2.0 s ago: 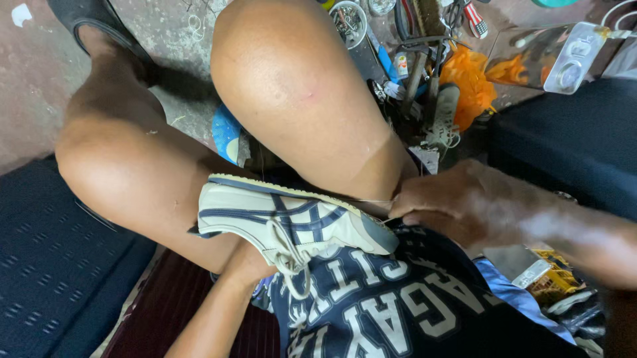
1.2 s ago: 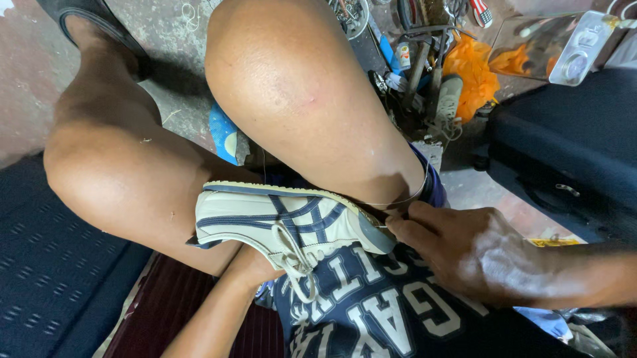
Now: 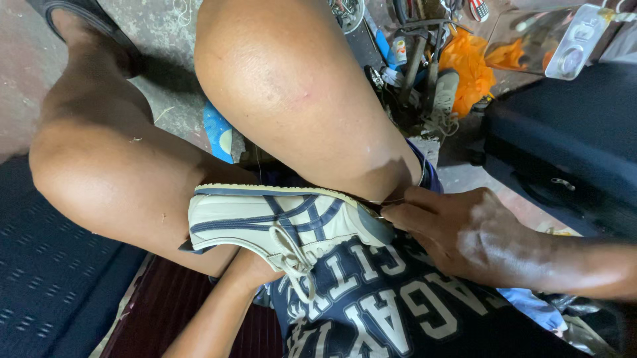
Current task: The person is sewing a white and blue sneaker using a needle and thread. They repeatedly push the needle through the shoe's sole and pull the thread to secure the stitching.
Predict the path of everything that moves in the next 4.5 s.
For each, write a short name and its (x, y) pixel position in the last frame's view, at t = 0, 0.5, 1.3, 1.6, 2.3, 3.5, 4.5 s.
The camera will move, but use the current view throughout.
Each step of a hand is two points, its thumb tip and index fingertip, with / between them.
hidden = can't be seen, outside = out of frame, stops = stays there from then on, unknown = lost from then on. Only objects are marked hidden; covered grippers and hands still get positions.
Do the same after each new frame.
white and blue sneaker: (289, 225) (285, 218) (284, 220) (288, 221) (296, 214) (296, 224) (296, 222)
stitching awl needle: (381, 218) (386, 214) (394, 209) (408, 203) (415, 201) (384, 223) (393, 224)
white thread: (383, 205) hidden hidden (390, 206) (410, 210) (421, 178) (383, 198)
left hand: (306, 248)/(306, 228) (305, 249)/(306, 229) (294, 253)/(291, 226) (290, 257)/(289, 237) (410, 207)/(409, 196) (406, 267)/(399, 172) (416, 250)/(394, 149)
right hand: (414, 231)/(388, 210) (410, 231)/(388, 203) (401, 225)/(429, 203) (419, 201)/(440, 193) (422, 219)/(419, 194) (392, 259)/(405, 242) (408, 228)/(383, 201)

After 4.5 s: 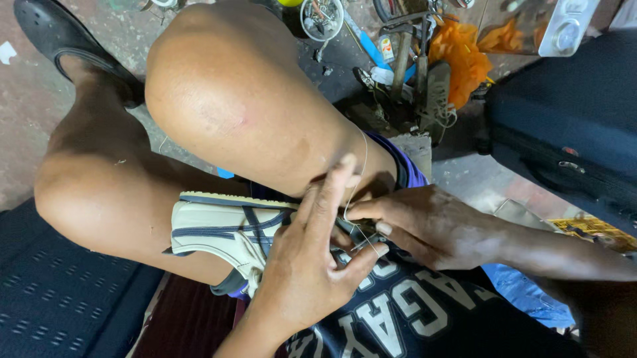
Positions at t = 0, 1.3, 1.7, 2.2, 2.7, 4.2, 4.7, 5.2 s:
white and blue sneaker: (259, 234) (269, 232) (279, 230) (279, 238) (275, 236) (264, 239) (268, 232) (261, 233)
stitching awl needle: (368, 228) (382, 226) (387, 218) (390, 226) (391, 215) (346, 211) (373, 177) (321, 305)
white thread: (350, 204) (199, 269) (190, 269) (370, 194) (376, 166) (354, 171) (335, 214) (345, 200)
left hand: (381, 253)/(344, 158) (147, 269)/(147, 300) (260, 263)/(258, 249) (277, 259)/(270, 243) (277, 267)/(272, 250) (329, 263)/(315, 242) (298, 258)/(278, 232) (301, 255)/(276, 227)
right hand: (384, 230)/(356, 206) (360, 256)/(347, 219) (368, 248)/(356, 212) (392, 258)/(363, 200) (381, 237)/(380, 210) (344, 231)/(355, 246) (385, 190)/(371, 176) (355, 309)/(316, 301)

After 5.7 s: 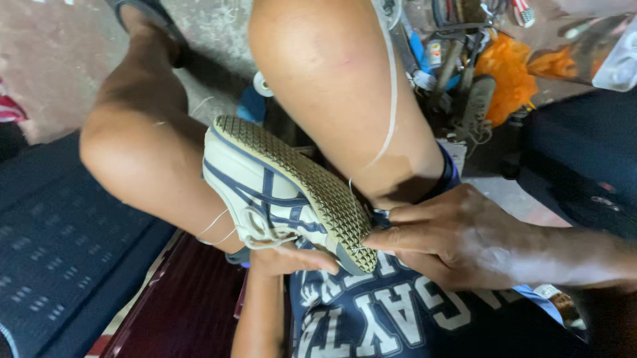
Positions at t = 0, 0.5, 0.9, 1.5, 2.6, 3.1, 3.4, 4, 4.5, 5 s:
white and blue sneaker: (287, 197) (303, 201) (302, 203) (301, 201) (354, 173) (339, 177) (317, 194) (310, 203) stops
stitching awl needle: (366, 246) (384, 245) (387, 230) hidden (454, 179) (441, 189) (425, 193) (407, 211) stops
white thread: (386, 139) (232, 221) (232, 221) (232, 221) (279, 224) (305, 209) hidden hidden hidden hidden
left hand: (337, 262)/(320, 212) (357, 269)/(353, 240) (361, 246)/(359, 241) (370, 251)/(364, 237) (279, 240)/(250, 212) (281, 207)/(289, 208) (311, 225)/(318, 202) (323, 239)/(323, 208) (327, 237)/(329, 205) (326, 238)/(328, 206)
right hand: (398, 256)/(371, 239) (417, 256)/(383, 236) (435, 239)/(393, 218) (421, 244)/(394, 219) (449, 176)/(433, 177) (445, 186)/(427, 180) (436, 198)/(416, 192) (442, 221)/(417, 203) (439, 242)/(407, 201) (433, 239)/(400, 204)

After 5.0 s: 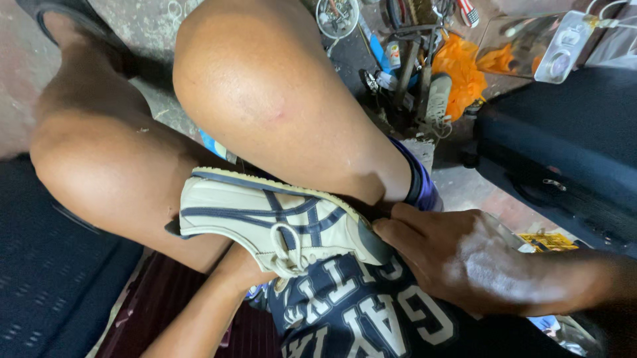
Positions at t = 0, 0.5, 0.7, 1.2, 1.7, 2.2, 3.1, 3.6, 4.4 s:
white and blue sneaker: (283, 220) (284, 218) (274, 222) (295, 215) (273, 207) (266, 214) (250, 212) (260, 220) (305, 194)
stitching awl needle: (385, 230) (384, 229) (386, 220) (427, 204) (427, 221) (402, 239) (414, 157) hidden hidden
white thread: hidden hidden (373, 220) (391, 201) (371, 220) (342, 248) (379, 194) (365, 202) hidden
left hand: (306, 256)/(306, 221) (289, 256)/(287, 229) (283, 260)/(276, 244) (236, 249)/(228, 239) (367, 230)/(366, 210) (315, 260)/(314, 217) (375, 290)/(357, 181) (385, 271)/(357, 159) (292, 237)/(288, 211)
right hand: (413, 257)/(379, 225) (393, 243)/(405, 224) (391, 230)/(421, 206) (425, 210)/(455, 187) (421, 255)/(392, 217) (391, 246)/(388, 240) (432, 141)/(440, 133) (425, 220)/(406, 186) (365, 234)/(349, 189)

